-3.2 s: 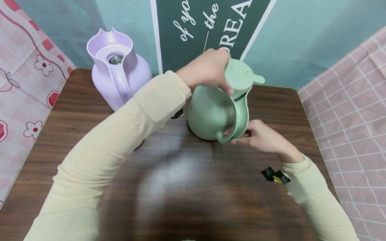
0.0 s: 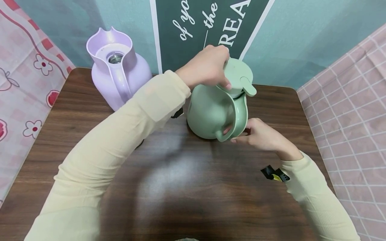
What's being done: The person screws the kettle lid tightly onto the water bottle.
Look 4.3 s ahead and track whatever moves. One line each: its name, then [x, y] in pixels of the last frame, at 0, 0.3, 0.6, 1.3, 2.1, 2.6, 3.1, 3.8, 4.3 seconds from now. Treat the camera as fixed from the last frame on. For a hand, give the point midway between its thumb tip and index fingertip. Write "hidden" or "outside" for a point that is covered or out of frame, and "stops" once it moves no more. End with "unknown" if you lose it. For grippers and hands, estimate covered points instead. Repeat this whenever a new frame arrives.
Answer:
left hand: [231, 79] [234, 77] [234, 78] [233, 79] [229, 79] [229, 80] [219, 75] [229, 82] [212, 74]

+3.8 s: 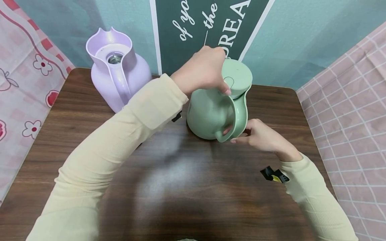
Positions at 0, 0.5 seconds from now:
left hand: [229, 82] [212, 74]

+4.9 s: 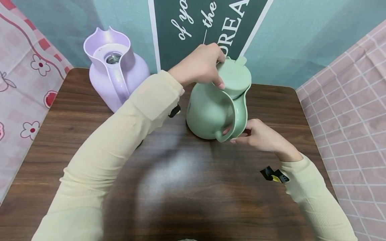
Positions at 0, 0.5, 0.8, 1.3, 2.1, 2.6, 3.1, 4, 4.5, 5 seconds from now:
left hand: [225, 80] [233, 82] [232, 82] [229, 82] [230, 79] [230, 80] [233, 78] [234, 81] [229, 82] [235, 84]

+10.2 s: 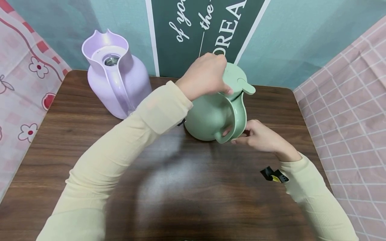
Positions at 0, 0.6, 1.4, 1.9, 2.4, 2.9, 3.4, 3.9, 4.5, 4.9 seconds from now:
left hand: [230, 85] [232, 85] [230, 84] [230, 82] [232, 79] [231, 79] [231, 80] [231, 78] [229, 72] [206, 75]

